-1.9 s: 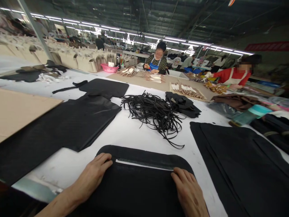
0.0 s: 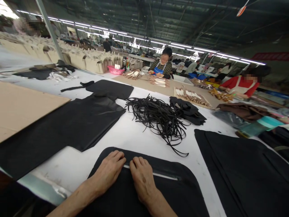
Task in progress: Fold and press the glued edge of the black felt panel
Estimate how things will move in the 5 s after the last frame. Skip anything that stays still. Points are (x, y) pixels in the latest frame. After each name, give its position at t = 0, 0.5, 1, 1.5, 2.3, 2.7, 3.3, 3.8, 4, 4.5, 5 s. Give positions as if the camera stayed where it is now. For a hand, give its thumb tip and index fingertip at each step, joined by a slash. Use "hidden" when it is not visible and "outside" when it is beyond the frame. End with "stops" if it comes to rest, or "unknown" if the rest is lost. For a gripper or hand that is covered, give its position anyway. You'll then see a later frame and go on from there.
left hand: (121, 163)/(127, 163) (123, 163)/(127, 165) (122, 161)/(126, 164) (123, 159)/(126, 162) (123, 159)/(125, 162) (123, 158)/(124, 163) (123, 158)/(125, 162) (122, 161)/(123, 163) (122, 160)/(124, 161) (123, 158)/(123, 163) (122, 155)/(124, 159)
right hand: (134, 169)/(131, 167) (135, 165)/(132, 167) (135, 167)/(133, 167) (142, 164)/(139, 166) (143, 165)/(141, 168) (143, 164)/(141, 168) stops

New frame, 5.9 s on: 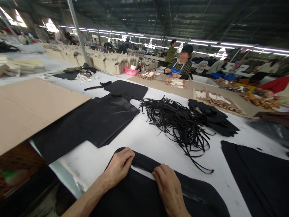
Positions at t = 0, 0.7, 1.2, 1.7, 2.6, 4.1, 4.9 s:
black felt panel with a slit: (147, 198) (147, 197) (146, 197) (143, 194) (142, 194) (147, 197) (148, 199)
left hand: (133, 156)/(135, 161) (133, 165)/(137, 167) (134, 159)/(135, 166) (125, 152)/(130, 154) (128, 162)/(135, 159) (134, 160)/(134, 166) (131, 160)/(133, 164)

